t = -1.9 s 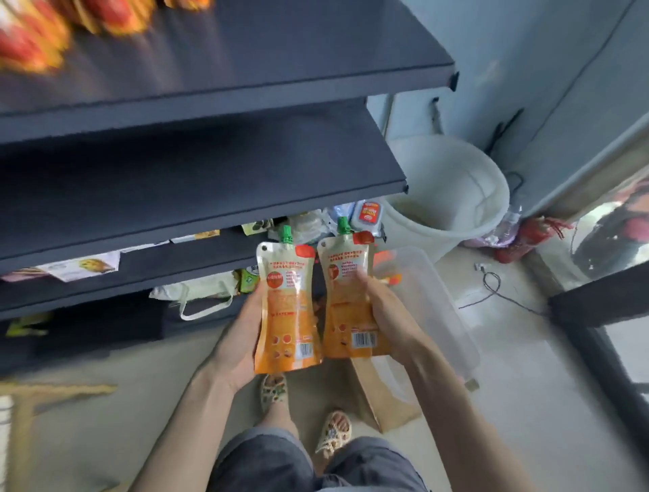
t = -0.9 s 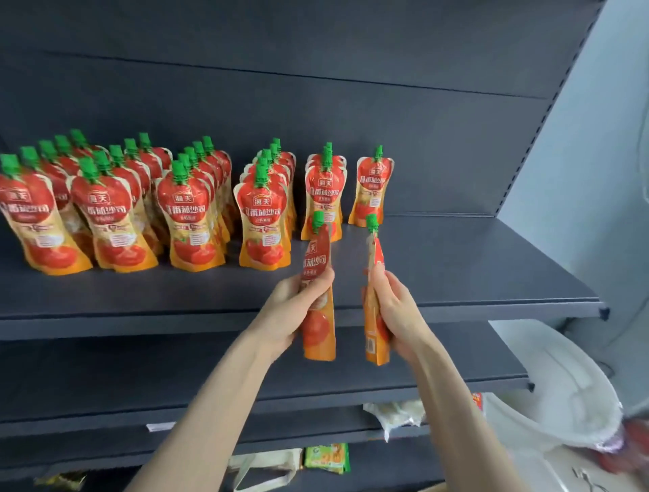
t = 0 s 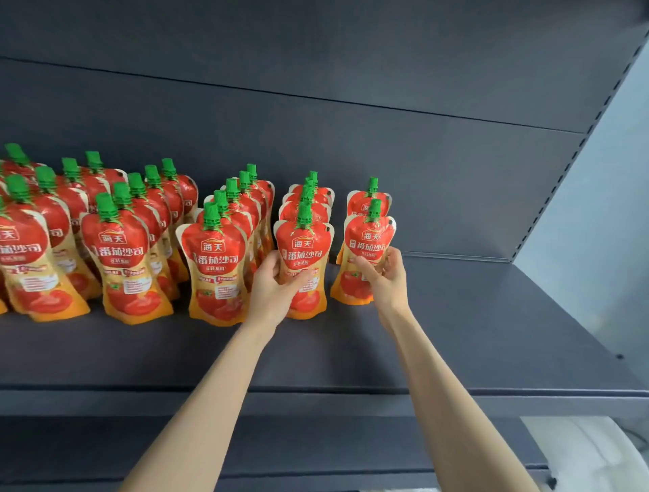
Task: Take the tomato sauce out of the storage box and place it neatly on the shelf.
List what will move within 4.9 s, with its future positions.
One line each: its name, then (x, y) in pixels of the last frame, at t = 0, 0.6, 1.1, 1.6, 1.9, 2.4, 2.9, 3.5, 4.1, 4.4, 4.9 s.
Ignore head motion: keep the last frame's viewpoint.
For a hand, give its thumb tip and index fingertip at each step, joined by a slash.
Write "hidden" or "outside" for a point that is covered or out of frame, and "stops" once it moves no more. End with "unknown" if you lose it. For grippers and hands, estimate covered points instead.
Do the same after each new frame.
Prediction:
tomato sauce pouch with green cap: (303, 266) (303, 262) (304, 260) (303, 259) (303, 242) stops
tomato sauce pouch with green cap: (364, 257) (362, 243) (364, 239) (364, 239) (363, 231) stops
left hand: (316, 270)/(301, 250) (312, 279)/(288, 255) (309, 279)/(284, 253) (309, 279)/(283, 253) (303, 298)/(276, 270) (431, 420)/(437, 406) outside outside outside outside outside
right hand: (356, 259)/(369, 252) (355, 269)/(374, 255) (360, 264)/(376, 252) (360, 265)/(378, 253) (368, 285)/(380, 277) (497, 447)/(490, 432) outside outside outside outside outside

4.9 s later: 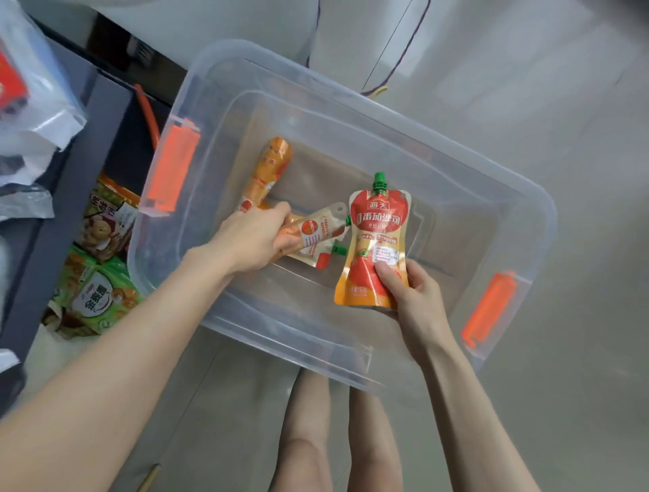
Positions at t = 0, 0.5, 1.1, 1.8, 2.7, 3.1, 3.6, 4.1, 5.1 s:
tomato sauce pouch with green cap: (302, 231) (210, 405) hidden hidden hidden hidden hidden hidden hidden
tomato sauce pouch with green cap: (374, 248) (361, 427) hidden hidden hidden hidden hidden hidden hidden
left hand: (301, 230)/(282, 221) (213, 392)/(249, 330) unknown
right hand: (374, 263)/(373, 260) (377, 466)/(363, 389) unknown

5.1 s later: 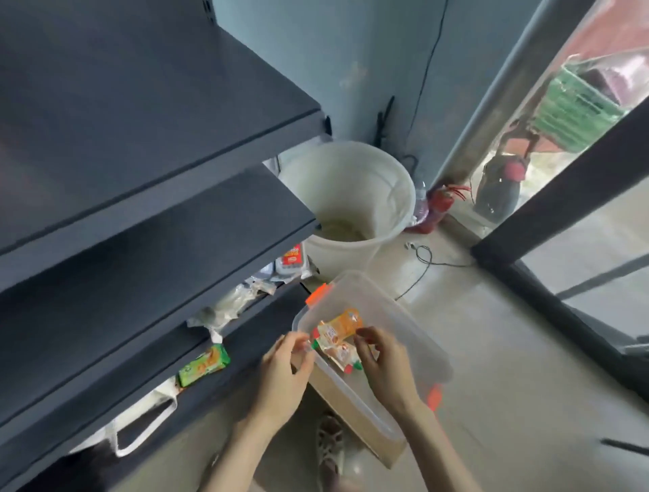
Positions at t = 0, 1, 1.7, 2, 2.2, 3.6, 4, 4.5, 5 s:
tomato sauce pouch with green cap: (339, 328) (346, 323) (343, 334) (348, 335) (347, 337) (182, 399) outside outside outside
tomato sauce pouch with green cap: (339, 354) (342, 350) (365, 352) (367, 349) (367, 347) (233, 431) hidden hidden hidden
left hand: (311, 351)/(314, 340) (347, 328)/(338, 314) (350, 332)/(331, 326) (343, 341)/(358, 329) (343, 341)/(352, 327) (167, 396)/(201, 366) outside outside outside
right hand: (356, 336)/(351, 334) (348, 355)/(360, 353) (376, 357)/(394, 373) (360, 353)/(359, 358) (361, 348)/(364, 351) (267, 320)/(237, 341) outside/(19, 379) outside outside

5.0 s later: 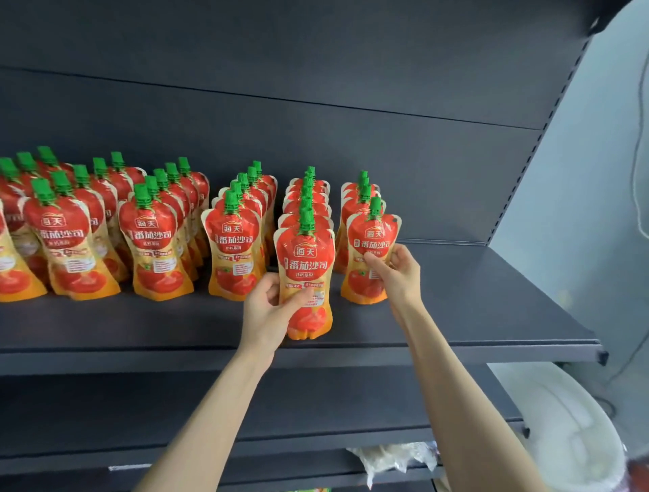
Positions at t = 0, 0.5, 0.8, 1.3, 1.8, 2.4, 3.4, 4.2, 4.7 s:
tomato sauce pouch with green cap: (305, 281) (306, 279) (306, 281) (327, 283) (362, 264) (361, 258) stops
tomato sauce pouch with green cap: (368, 257) (364, 248) (360, 245) (359, 216) stops
left hand: (314, 289)/(299, 279) (311, 286)/(299, 273) (310, 295)/(299, 276) (318, 304)/(310, 290) (312, 282)/(282, 259) (308, 279)/(293, 264) (310, 280)/(291, 263) (265, 289)/(248, 276) (244, 275)/(214, 252)
right hand: (365, 252)/(375, 248) (360, 271)/(370, 257) (358, 266)/(368, 253) (344, 297)/(345, 284) (354, 289)/(363, 277) (357, 282)/(371, 267) (360, 283)/(373, 270) (344, 295)/(353, 289) (287, 281)/(332, 257)

